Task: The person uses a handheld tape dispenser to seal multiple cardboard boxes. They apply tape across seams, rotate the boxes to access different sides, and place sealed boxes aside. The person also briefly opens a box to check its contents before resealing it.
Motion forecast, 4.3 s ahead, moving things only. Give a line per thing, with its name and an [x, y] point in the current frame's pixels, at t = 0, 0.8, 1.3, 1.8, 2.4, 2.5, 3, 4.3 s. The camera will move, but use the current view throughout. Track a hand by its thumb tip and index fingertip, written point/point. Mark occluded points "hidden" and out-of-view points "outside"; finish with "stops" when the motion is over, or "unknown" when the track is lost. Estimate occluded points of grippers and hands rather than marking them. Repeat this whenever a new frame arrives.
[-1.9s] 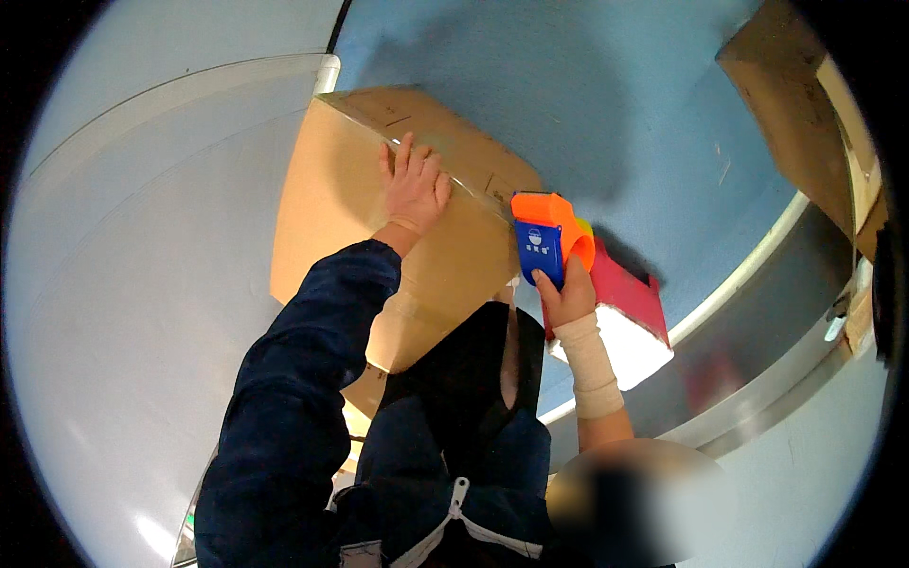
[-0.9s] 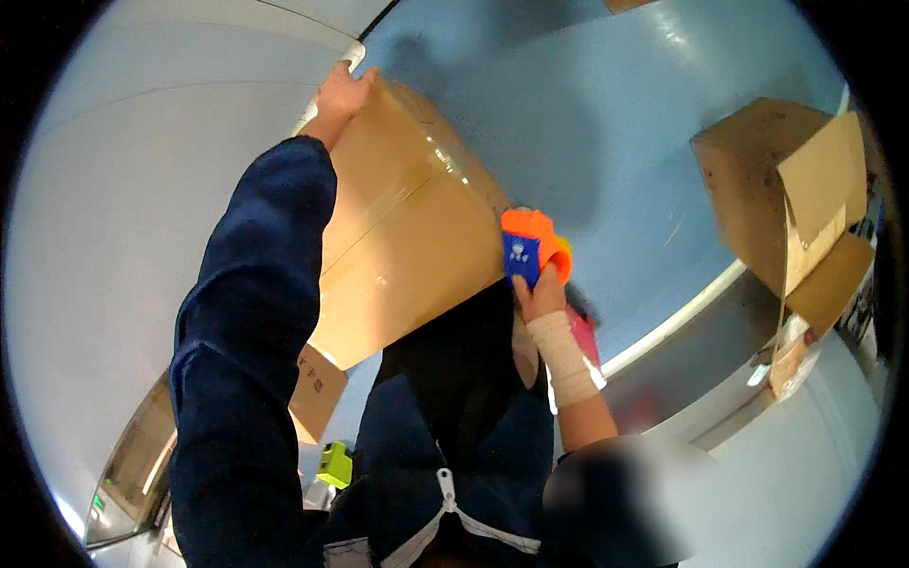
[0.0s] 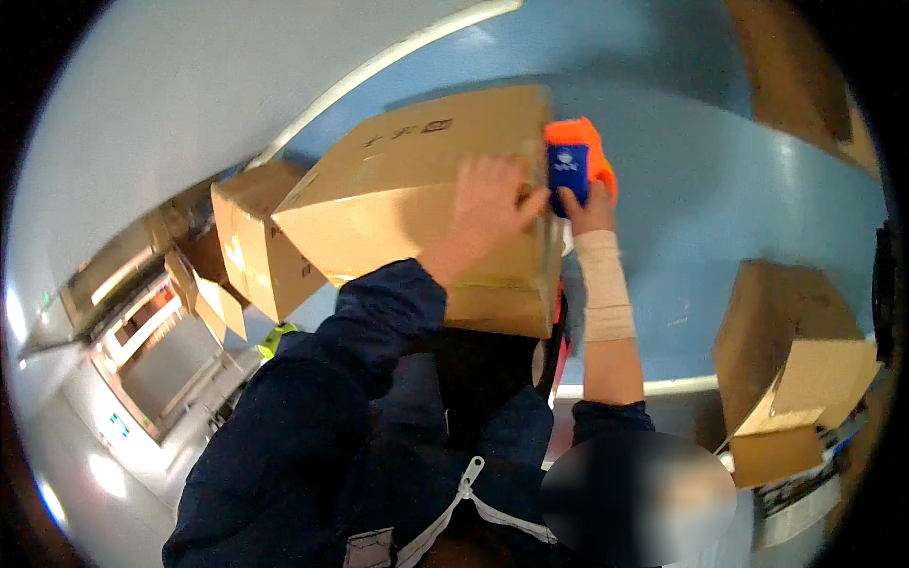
blue and orange tape dispenser: [577, 165] [370, 104] [349, 171] [348, 171] [359, 164] [361, 167] [346, 183] [591, 171]
taped cardboard box: [433, 206] [386, 231] [330, 236] [330, 236] [330, 236] [330, 236] [330, 236] [434, 209]
left hand: [543, 197]/[528, 164] [478, 265]/[478, 223] [296, 195]/[305, 191] [284, 169]/[298, 170] [274, 189]/[273, 196] [286, 198]/[282, 207] [299, 225]/[300, 230] [299, 233]/[308, 213]
right hand: [564, 192]/[586, 190] [377, 91]/[390, 90] [345, 155]/[357, 158] [347, 158]/[360, 153] [349, 140]/[366, 148] [349, 141]/[366, 152] [323, 156]/[349, 165] [579, 146]/[605, 164]

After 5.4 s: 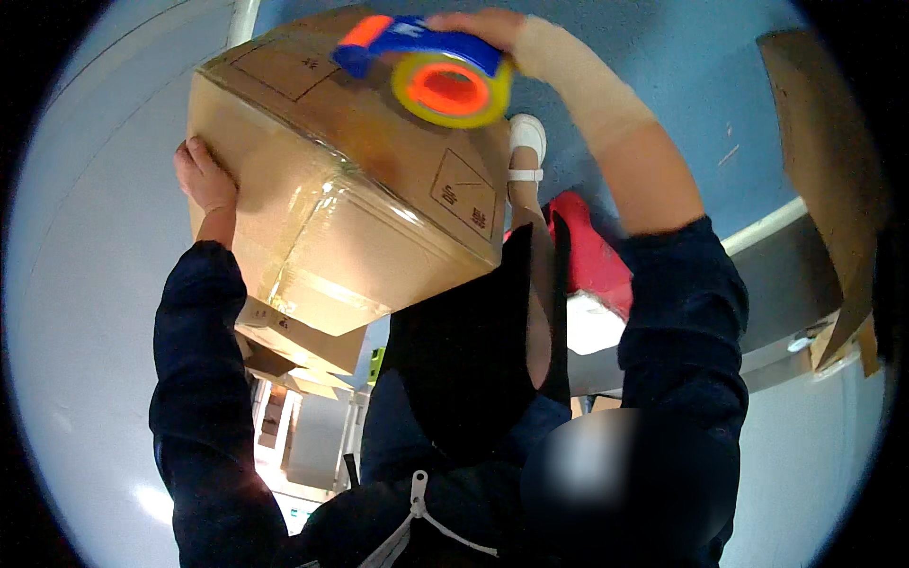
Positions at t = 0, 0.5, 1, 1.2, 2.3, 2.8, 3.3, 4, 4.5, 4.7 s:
blue and orange tape dispenser: [429, 65] [540, 227] [533, 133] [498, 171] [397, 288] [448, 286] [569, 256] [389, 285] [395, 270] [413, 279]
taped cardboard box: [348, 177] [348, 170] [322, 178] [344, 161] [314, 141] [356, 154] [466, 193] [479, 203] [438, 14] [417, 22]
left hand: [198, 136]/[197, 135] [178, 164]/[169, 159] [251, 260]/[275, 264] [255, 235]/[294, 238] [193, 201]/[186, 180] [239, 225]/[233, 213] [375, 253]/[379, 242] [422, 283]/[410, 268] [302, 19]/outside [280, 21]/outside
right hand: [431, 27]/[442, 49] [563, 209]/[545, 213] [572, 165]/[549, 153] [597, 113]/[572, 98] [419, 288]/[402, 282] [477, 287]/[463, 277] [623, 272]/[610, 257] [411, 295]/[394, 281] [419, 283]/[408, 268] [437, 293]/[429, 280]

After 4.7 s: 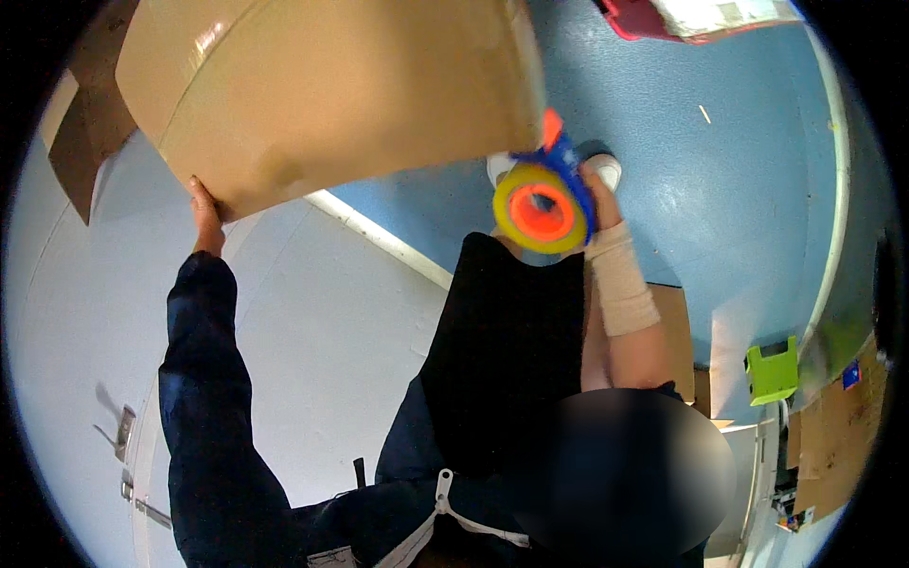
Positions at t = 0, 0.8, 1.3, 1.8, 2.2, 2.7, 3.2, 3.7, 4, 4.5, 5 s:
blue and orange tape dispenser: [544, 187] [405, 220] [398, 248] [485, 236] [829, 133] hidden hidden hidden hidden hidden hidden
taped cardboard box: [327, 85] [276, 108] [273, 89] [277, 42] [277, 42] [277, 42] [277, 42] [290, 23] [286, 26] [288, 222] [492, 520]
left hand: [194, 180]/[209, 182] [271, 202]/[313, 200] [373, 198]/[377, 186] [376, 220]/[365, 193] [334, 257]/[342, 253] [396, 255]/[406, 249] [312, 279]/[309, 285] [275, 188]/[303, 189] [257, 198]/[301, 193] [352, 480]/[399, 445] outside/[577, 564]
right hand: [580, 166]/[559, 166] [434, 191]/[415, 198] [403, 226]/[401, 234] [471, 238]/[497, 223] [850, 188]/[848, 168] unknown

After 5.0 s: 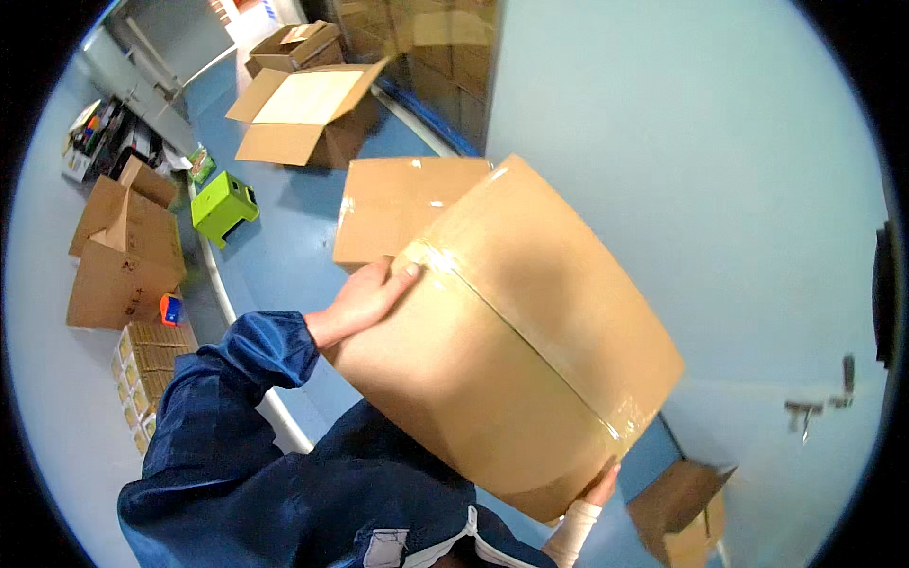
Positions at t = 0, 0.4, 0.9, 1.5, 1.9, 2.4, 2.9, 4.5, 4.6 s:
taped cardboard box: [508, 334] [412, 192] [388, 201] [388, 201] [388, 201] [388, 201] [388, 201] [408, 187] [411, 189]
left hand: [417, 269]/[396, 268] [288, 167]/[286, 182] [277, 196]/[274, 185] [432, 319]/[443, 314] [526, 388]/[524, 380] [524, 374]/[526, 373] [480, 365]/[480, 363] [425, 208]/[428, 175] [426, 207]/[428, 175]
right hand: [621, 466]/[610, 449] [533, 255]/[541, 247] [521, 370]/[515, 363] [530, 418]/[521, 400] [548, 407]/[542, 395] [548, 403]/[547, 396] [525, 398]/[520, 381] [475, 262]/[473, 261] [474, 273]/[472, 272]

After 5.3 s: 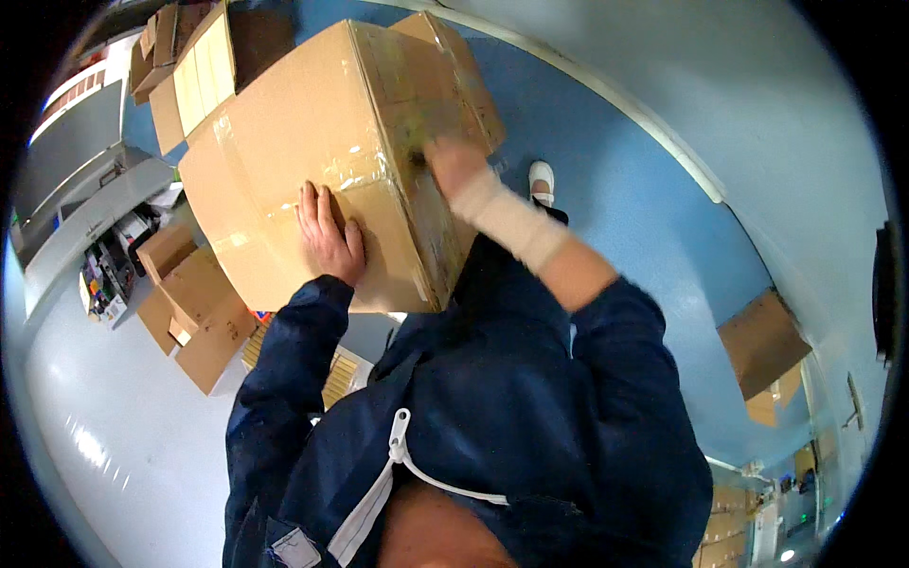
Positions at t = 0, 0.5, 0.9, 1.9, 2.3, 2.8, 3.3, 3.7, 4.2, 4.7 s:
taped cardboard box: [328, 182] [322, 196] [327, 185] [326, 153] [311, 178] [279, 201] [300, 201] [303, 205] [311, 198] [374, 186]
right hand: [433, 159]/[429, 154] [464, 274]/[473, 266] [509, 173]/[519, 170] [355, 295]/[360, 289] [356, 239]/[353, 236] [247, 169]/[247, 169] [385, 300]/[389, 293] [330, 287]/[340, 278] [343, 271]/[361, 261] [376, 363]/[383, 355]

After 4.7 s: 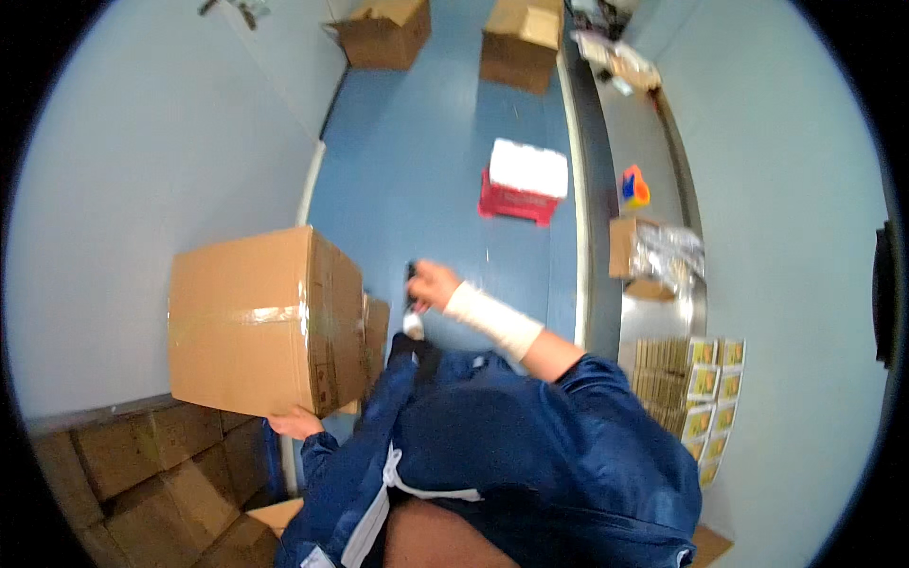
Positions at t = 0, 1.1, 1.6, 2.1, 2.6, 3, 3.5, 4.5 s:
taped cardboard box: [263, 324] [296, 125] hidden hidden hidden hidden hidden hidden
open cardboard box filled with pale yellow packs: [521, 43] [521, 43] [521, 43] [521, 43] [521, 43] [527, 22] [510, 43] [494, 44]
left hand: [284, 401]/[265, 410] [467, 124]/[472, 112] [417, 64]/[420, 60] [446, 1]/[449, 4] [514, 15]/[518, 16] [516, 24]/[523, 26] [472, 20]/[473, 22] [479, 43]/[484, 44]
right hand: [407, 282]/[406, 280] [543, 218]/[541, 213] [493, 122]/[491, 128] [489, 57]/[490, 58] [523, 53]/[517, 59] [516, 50]/[513, 55] [513, 44]/[515, 52] [597, 85]/[614, 95]

